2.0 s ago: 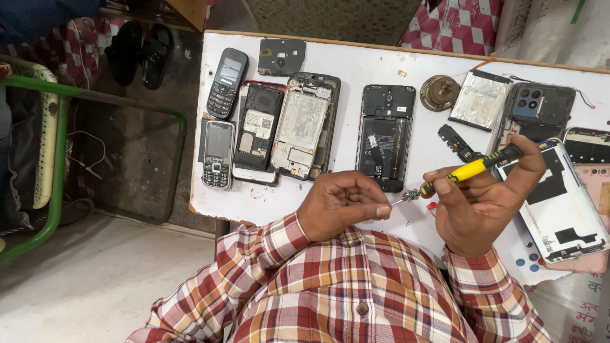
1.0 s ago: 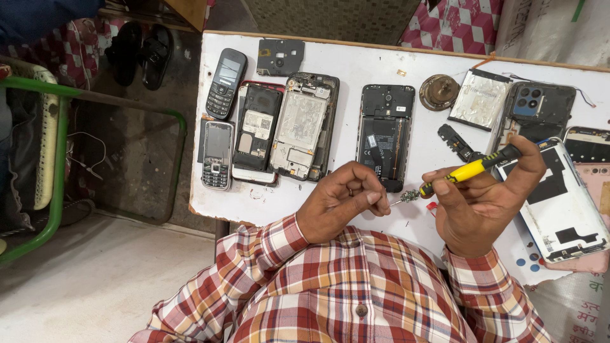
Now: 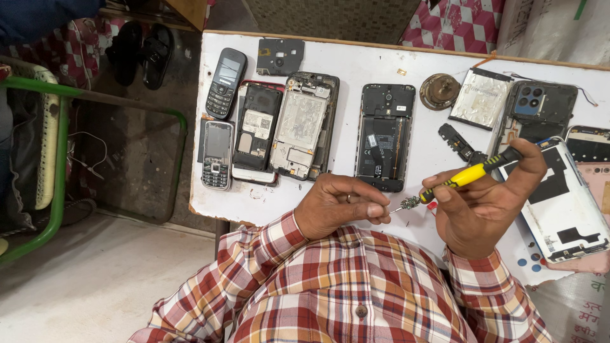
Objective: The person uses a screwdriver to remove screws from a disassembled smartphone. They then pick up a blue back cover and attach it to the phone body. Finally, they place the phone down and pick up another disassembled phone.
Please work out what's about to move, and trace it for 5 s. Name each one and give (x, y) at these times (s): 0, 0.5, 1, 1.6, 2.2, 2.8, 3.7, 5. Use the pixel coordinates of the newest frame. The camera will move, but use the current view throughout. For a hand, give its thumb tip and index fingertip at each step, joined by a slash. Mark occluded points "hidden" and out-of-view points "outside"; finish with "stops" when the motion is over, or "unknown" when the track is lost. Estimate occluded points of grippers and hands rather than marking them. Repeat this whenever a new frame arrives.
yellow and black screwdriver: (468, 175) (469, 176) (465, 180) (466, 180) (463, 181) (465, 184) (450, 182) (423, 189)
left hand: (375, 209)/(386, 201) (374, 216)/(378, 209) (375, 207)/(382, 210) (373, 210)/(377, 208) (376, 210)/(381, 208) (377, 204)/(381, 204) (367, 195)/(367, 181) (364, 193)/(366, 169)
right hand: (441, 183)/(513, 145) (443, 183)/(511, 145) (439, 186)/(511, 150) (441, 188)/(510, 151) (437, 188)/(505, 153) (440, 189)/(511, 159) (432, 180)/(489, 163) (401, 198)/(442, 174)

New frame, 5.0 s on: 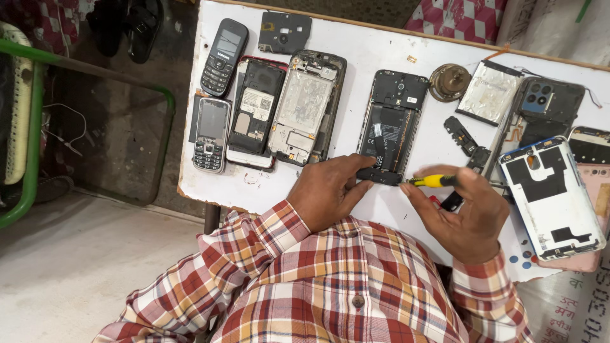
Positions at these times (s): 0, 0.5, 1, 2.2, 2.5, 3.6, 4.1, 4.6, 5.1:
yellow and black screwdriver: (435, 181) (439, 187) (442, 181) (446, 185) (451, 187) (461, 188) (488, 172) (460, 174) (463, 184)
left hand: (370, 183)/(373, 158) (370, 184)/(373, 163) (373, 186)/(374, 171) (370, 185)/(373, 171) (355, 194)/(367, 157) (365, 188)/(370, 152) (375, 209)/(379, 173) (383, 207)/(384, 192) (381, 195)/(384, 185)
right hand: (408, 190)/(460, 166) (411, 189)/(471, 174) (413, 191)/(468, 166) (417, 186)/(483, 174) (423, 187)/(484, 176) (431, 184)/(499, 168) (456, 179)/(545, 151) (429, 174)/(499, 151) (429, 175)/(490, 159)

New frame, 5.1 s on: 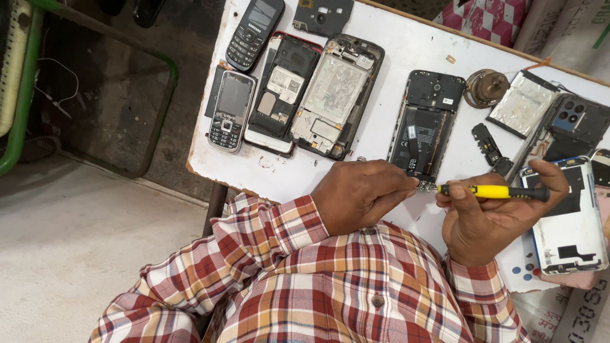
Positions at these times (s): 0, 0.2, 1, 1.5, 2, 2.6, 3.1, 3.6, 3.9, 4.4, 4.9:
yellow and black screwdriver: (490, 191) (489, 191) (492, 192) (491, 189) (499, 193) (505, 199) (505, 199) (503, 200) (503, 201) (504, 211) (501, 219)
left hand: (409, 195)/(413, 185) (407, 196)/(409, 187) (412, 194)/(414, 182) (411, 198)/(414, 188) (400, 187)/(407, 185) (401, 199)/(411, 200) (404, 194)/(412, 203) (404, 195)/(412, 202) (404, 195)/(412, 203) (404, 186)/(407, 208) (403, 188)/(405, 208)
right hand: (456, 180)/(520, 170) (457, 182)/(517, 173) (463, 184)/(505, 172) (465, 185)/(495, 174) (470, 187)/(492, 188) (484, 204)/(503, 186) (482, 201)/(502, 189) (477, 197)/(501, 191) (479, 198)/(501, 193) (475, 201)/(502, 202) (473, 206)/(503, 203)

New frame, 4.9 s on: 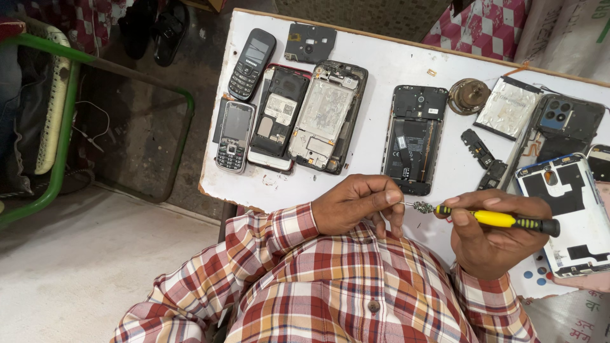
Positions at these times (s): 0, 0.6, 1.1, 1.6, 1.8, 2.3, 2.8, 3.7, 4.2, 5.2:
yellow and black screwdriver: (492, 218) (487, 222) (490, 194) (477, 202) (464, 201) (453, 206) (445, 213) (465, 205) (477, 202) (472, 200)
left hand: (393, 193)/(397, 213) (393, 192)/(398, 209) (385, 187)/(389, 182) (384, 190)/(386, 170) (384, 189)/(386, 170) (385, 190)/(387, 170) (387, 192)/(386, 171) (389, 198)/(390, 192) (392, 202)/(394, 195) (386, 195)/(389, 173)
right hand: (463, 207)/(493, 202) (452, 207)/(482, 204) (463, 186)/(525, 169) (447, 191)/(508, 179) (438, 194)/(494, 177) (429, 194)/(476, 185) (422, 202)/(469, 194) (439, 197)/(497, 185) (449, 195)/(511, 181) (450, 194)/(521, 180)

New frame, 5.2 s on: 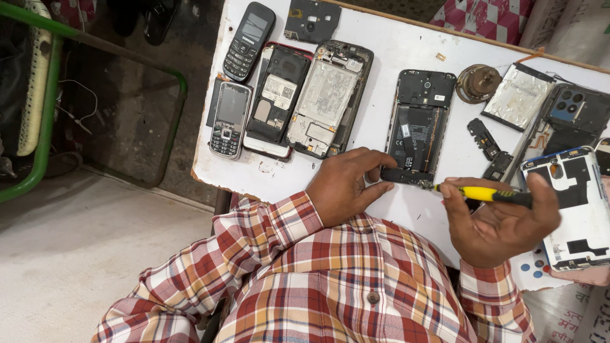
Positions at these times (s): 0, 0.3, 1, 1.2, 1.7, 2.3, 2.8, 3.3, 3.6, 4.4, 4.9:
yellow and black screwdriver: (478, 193) (478, 187) (466, 180) (462, 184) (445, 193) (449, 183) (446, 185) (446, 183) (444, 189) (442, 186) (428, 194)
right hand: (455, 187)/(532, 175) (453, 182)/(532, 169) (442, 177)/(512, 160) (436, 180)/(505, 167) (418, 196)/(469, 180) (419, 187)/(469, 159) (415, 182)/(468, 159) (415, 195)/(461, 168) (411, 187)/(456, 164) (415, 187)/(462, 161) (402, 189)/(440, 174)

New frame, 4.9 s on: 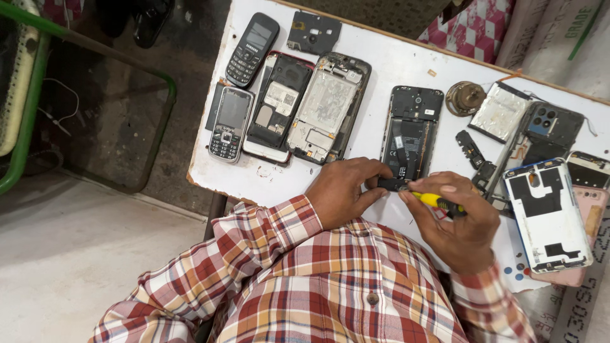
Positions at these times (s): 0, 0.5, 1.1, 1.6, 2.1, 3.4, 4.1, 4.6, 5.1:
yellow and black screwdriver: (431, 199) (519, 179) (515, 176) (506, 184) (471, 186) (452, 191) (428, 191) (444, 190) (470, 175)
left hand: (385, 193)/(388, 175) (384, 194)/(388, 175) (387, 194)/(389, 173) (390, 194)/(392, 177) (388, 193)/(389, 177) (389, 193)/(390, 175) (385, 193)/(388, 176) (386, 195)/(387, 179) (406, 210)/(407, 193)
right hand: (405, 195)/(444, 180) (479, 177)/(578, 166) (487, 180)/(570, 161) (474, 187)/(557, 172) (444, 184)/(515, 166) (424, 188)/(488, 178) (406, 195)/(448, 180) (417, 187)/(478, 177) (446, 175)/(505, 151)

